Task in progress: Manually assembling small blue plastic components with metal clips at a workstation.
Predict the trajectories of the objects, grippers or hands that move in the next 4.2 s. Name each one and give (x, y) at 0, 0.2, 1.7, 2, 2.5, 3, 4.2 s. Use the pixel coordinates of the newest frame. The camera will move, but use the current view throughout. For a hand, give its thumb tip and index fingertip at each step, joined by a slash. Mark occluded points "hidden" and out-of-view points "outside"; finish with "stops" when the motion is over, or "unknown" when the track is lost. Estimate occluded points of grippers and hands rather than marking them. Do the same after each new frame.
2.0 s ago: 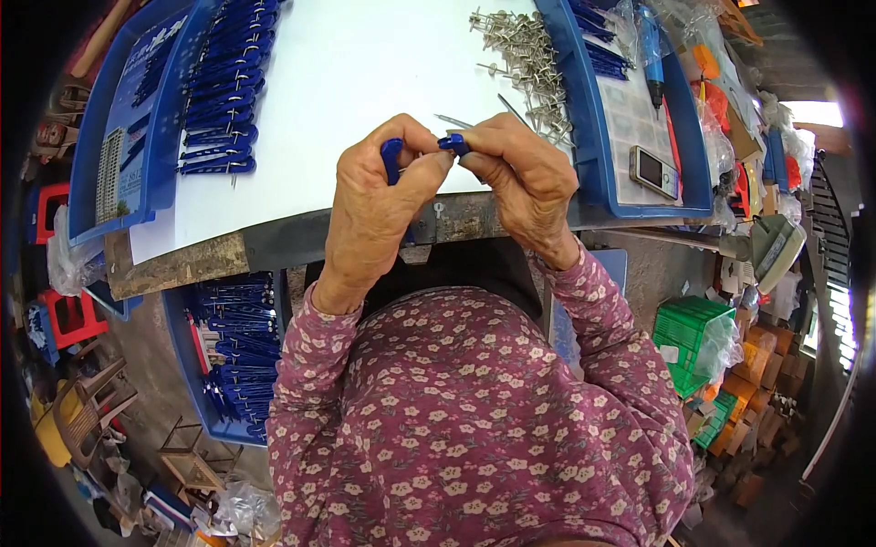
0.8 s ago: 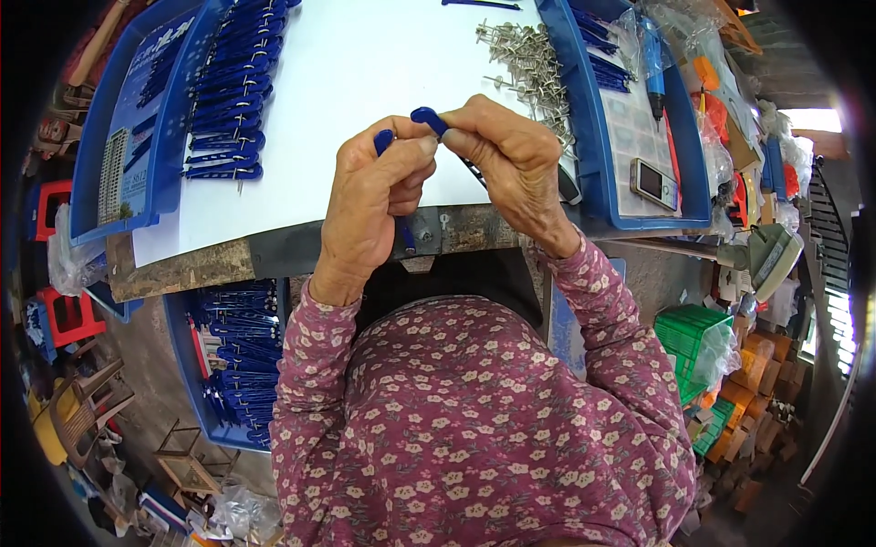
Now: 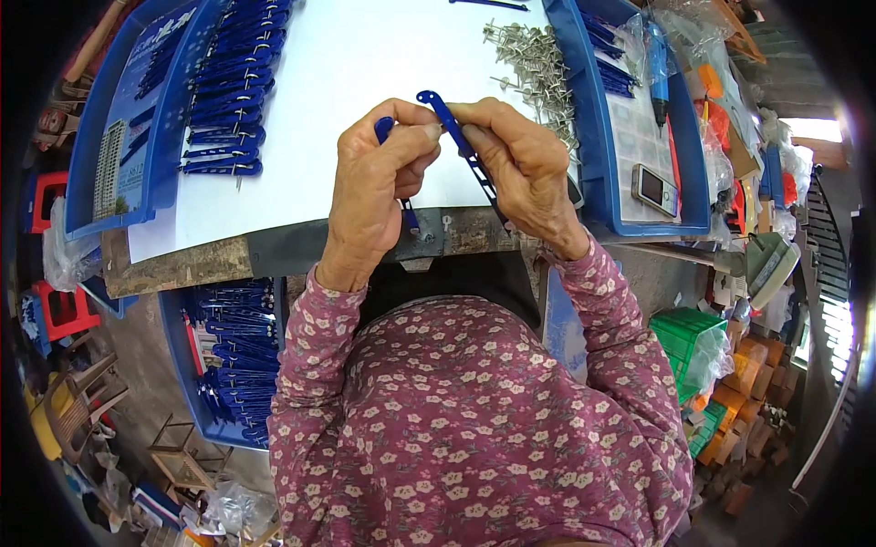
blue plastic compass leg with metal screw: (386, 133) (384, 131) (435, 129) (423, 111) (424, 105) (453, 98) (457, 100)
blue plastic compass leg: (465, 152) (466, 152) (462, 89) (449, 80) (478, 115) (496, 142) (475, 86)
left hand: (430, 128)/(433, 128) (431, 127)/(436, 131) (461, 133)/(454, 139) (452, 117)/(447, 123) (464, 115)/(457, 122) (471, 109)/(465, 110) (476, 114)/(469, 112)
right hand: (468, 132)/(447, 113) (479, 141)/(451, 113) (473, 112)/(467, 133) (473, 110)/(459, 114) (488, 132)/(473, 107) (481, 89)/(480, 117) (491, 87)/(477, 128)

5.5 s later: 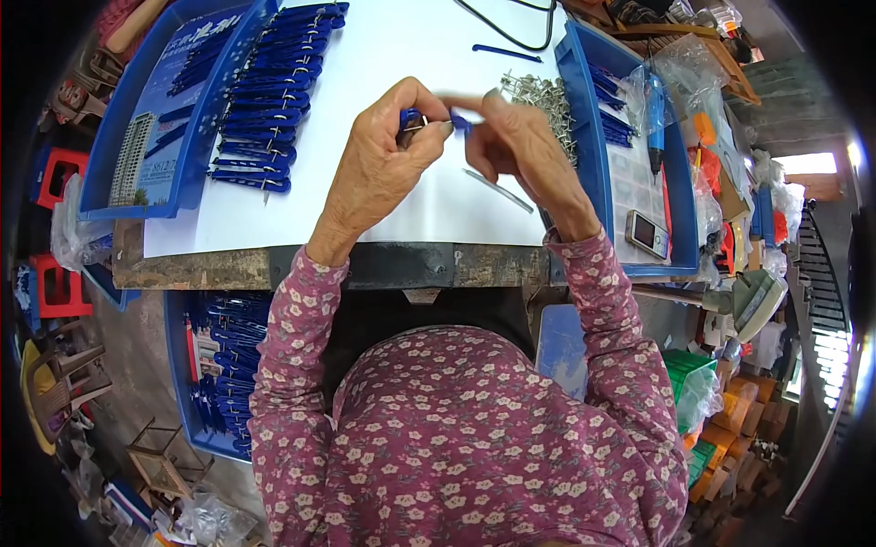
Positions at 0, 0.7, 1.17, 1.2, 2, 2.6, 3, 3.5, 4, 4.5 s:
blue plastic compass leg with metal screw: (408, 122) (397, 142) (401, 151) (401, 153) (454, 215) (457, 218) (442, 212) (430, 209) (421, 207) (398, 234)
blue plastic compass leg: (460, 122) (461, 161) (442, 179) (442, 182) (498, 200) (487, 210) (485, 208) (473, 221) (458, 226) (414, 269)
left hand: (443, 129)/(436, 129) (439, 135)/(434, 137) (415, 161)/(426, 161) (414, 163)/(424, 164) (466, 188)/(485, 163) (465, 194)/(480, 164) (451, 187)/(468, 162) (442, 202)/(449, 167) (432, 258)/(426, 245) (382, 276)/(383, 263)
right hand: (499, 101)/(447, 143) (455, 180)/(439, 177) (442, 208)/(439, 201) (442, 211)/(440, 202) (499, 185)/(476, 198) (499, 195)/(473, 197) (493, 193)/(479, 214) (481, 208)/(463, 215) (447, 235)/(438, 228) (433, 283)/(420, 213)

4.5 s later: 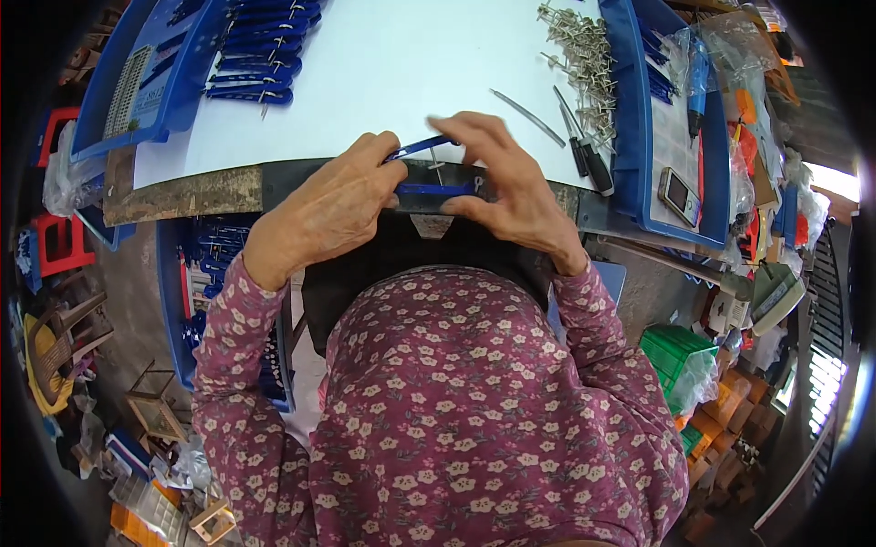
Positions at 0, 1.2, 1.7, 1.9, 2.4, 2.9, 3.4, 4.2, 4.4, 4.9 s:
blue plastic compass leg with metal screw: (411, 149) (389, 163) (317, 171) (266, 183) (302, 179) (382, 172) (344, 180) (387, 181) (365, 177) (372, 181)
blue plastic compass leg: (427, 190) (399, 196) (327, 202) (276, 210) (310, 206) (385, 200) (347, 207) (389, 207) (367, 203) (375, 205)
left hand: (389, 197)/(391, 182) (351, 196)/(358, 183) (281, 206)/(283, 190) (241, 224)/(245, 205) (267, 214)/(270, 200) (336, 199)/(345, 186) (299, 214)/(304, 198) (345, 209)/(347, 195) (318, 208)/(320, 198) (326, 207)/(331, 195)
right hand: (448, 209)/(439, 126) (444, 216)/(442, 146) (370, 217)/(355, 152) (327, 220)/(304, 160) (357, 219)/(341, 166) (432, 214)/(427, 157) (400, 215)/(387, 167) (448, 216)/(437, 165) (423, 210)/(408, 164) (429, 215)/(423, 172)

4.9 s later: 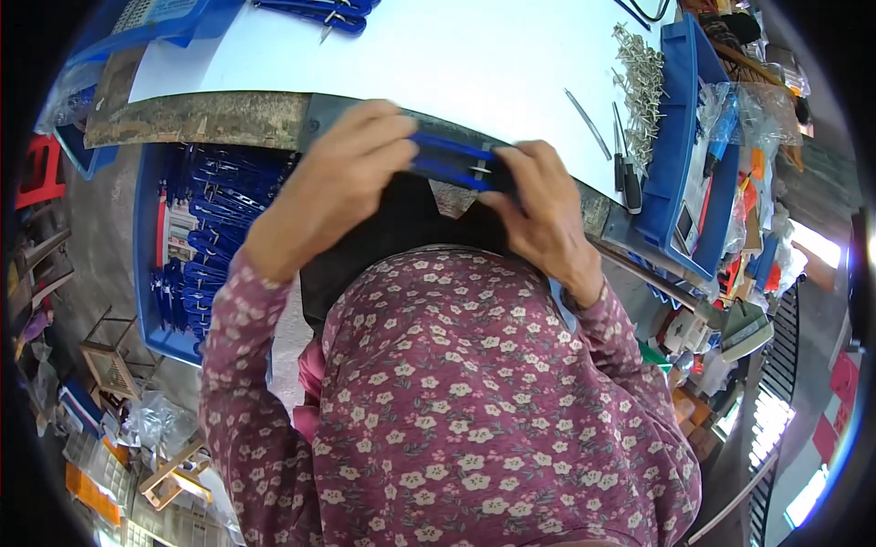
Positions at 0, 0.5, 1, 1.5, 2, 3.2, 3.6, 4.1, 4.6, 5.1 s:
blue plastic compass leg with metal screw: (446, 144) (312, 127) (429, 136) (440, 137) (404, 132) (441, 150) (434, 140) (375, 114) (322, 105) (345, 141)
blue plastic compass leg: (443, 170) (314, 150) (428, 159) (437, 160) (402, 154) (439, 165) (431, 154) (372, 128) (320, 119) (356, 146)
left hand: (388, 158)/(401, 146) (256, 158)/(269, 139) (374, 150)/(389, 139) (374, 153)/(391, 136) (337, 148)/(354, 132) (384, 163)/(404, 145) (378, 148)/(400, 128) (319, 121)/(345, 93) (275, 119)/(289, 90) (347, 197)/(343, 176)
right hand: (488, 193)/(501, 150) (373, 159)/(372, 128) (486, 179)/(490, 145) (483, 179)/(490, 140) (450, 171)/(459, 137) (482, 175)/(489, 144) (475, 174)/(484, 142) (421, 152)/(426, 124) (374, 131)/(375, 111) (389, 114)/(372, 87)

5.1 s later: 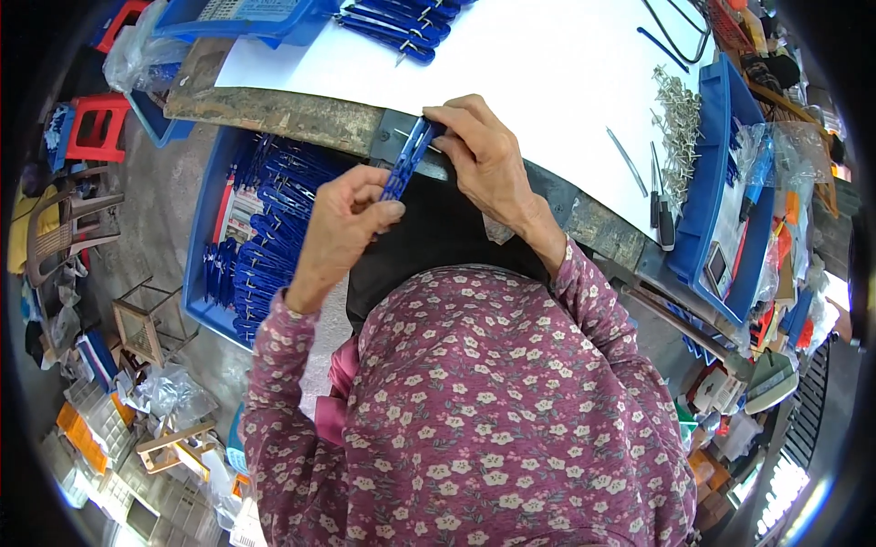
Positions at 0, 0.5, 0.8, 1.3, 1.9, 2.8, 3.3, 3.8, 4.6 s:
blue plastic compass leg with metal screw: (404, 157) (486, 100) (511, 86) (571, 75) (583, 91) (574, 42) (573, 57) (580, 74) (583, 84)
blue plastic compass leg: (413, 163) (500, 104) (524, 90) (581, 81) (592, 97) (585, 45) (582, 61) (588, 79) (591, 89)
left hand: (401, 206)/(399, 188) (498, 151)/(486, 134) (525, 133)/(514, 119) (580, 112)/(572, 102) (585, 119)/(576, 109) (585, 81)/(574, 75) (579, 80)/(573, 80) (585, 91)/(578, 91) (584, 103)/(580, 101)
right hand: (443, 138)/(430, 113) (525, 72)/(505, 42) (559, 66)/(537, 44) (593, 85)/(578, 70) (608, 67)/(595, 86) (583, 52)/(573, 46) (583, 58)/(573, 57) (590, 51)/(583, 49) (605, 56)/(607, 44)

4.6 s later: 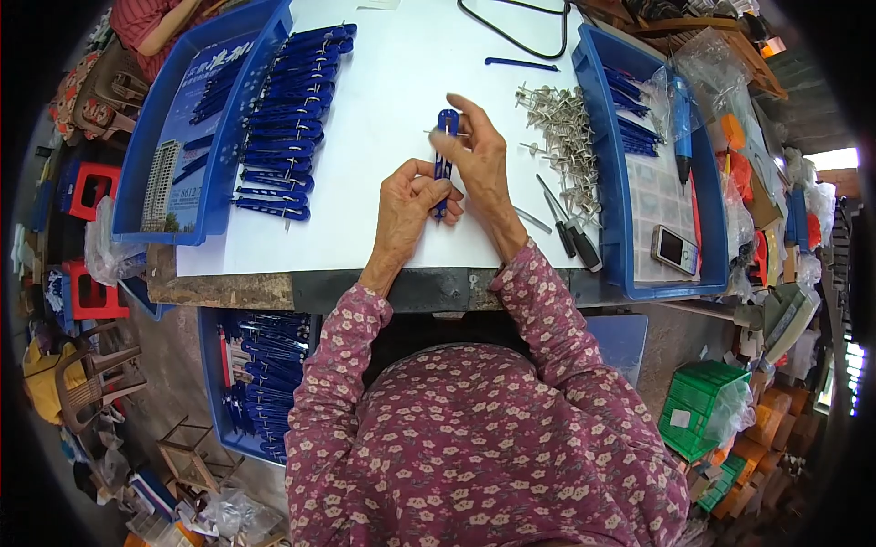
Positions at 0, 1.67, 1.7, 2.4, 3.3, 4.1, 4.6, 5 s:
blue plastic compass leg with metal screw: (439, 164) (438, 159) (439, 160) (440, 159) (457, 151) (469, 179) (459, 198) (460, 195)
blue plastic compass leg: (449, 164) (451, 163) (450, 163) (452, 162) (469, 167) (493, 177) (489, 175) (480, 197)
left hand: (447, 182)/(445, 180) (447, 180)/(447, 179) (446, 179)/(446, 178) (448, 178)/(447, 179) (457, 173)/(456, 173) (455, 203)/(460, 211) (453, 211)/(463, 231) (454, 222)/(457, 229)
right hand: (443, 127)/(448, 108) (441, 132)/(449, 109) (438, 135)/(446, 114) (446, 117)/(447, 112) (471, 140)/(469, 123) (536, 178)/(518, 160) (513, 163)/(501, 146) (472, 203)/(481, 169)

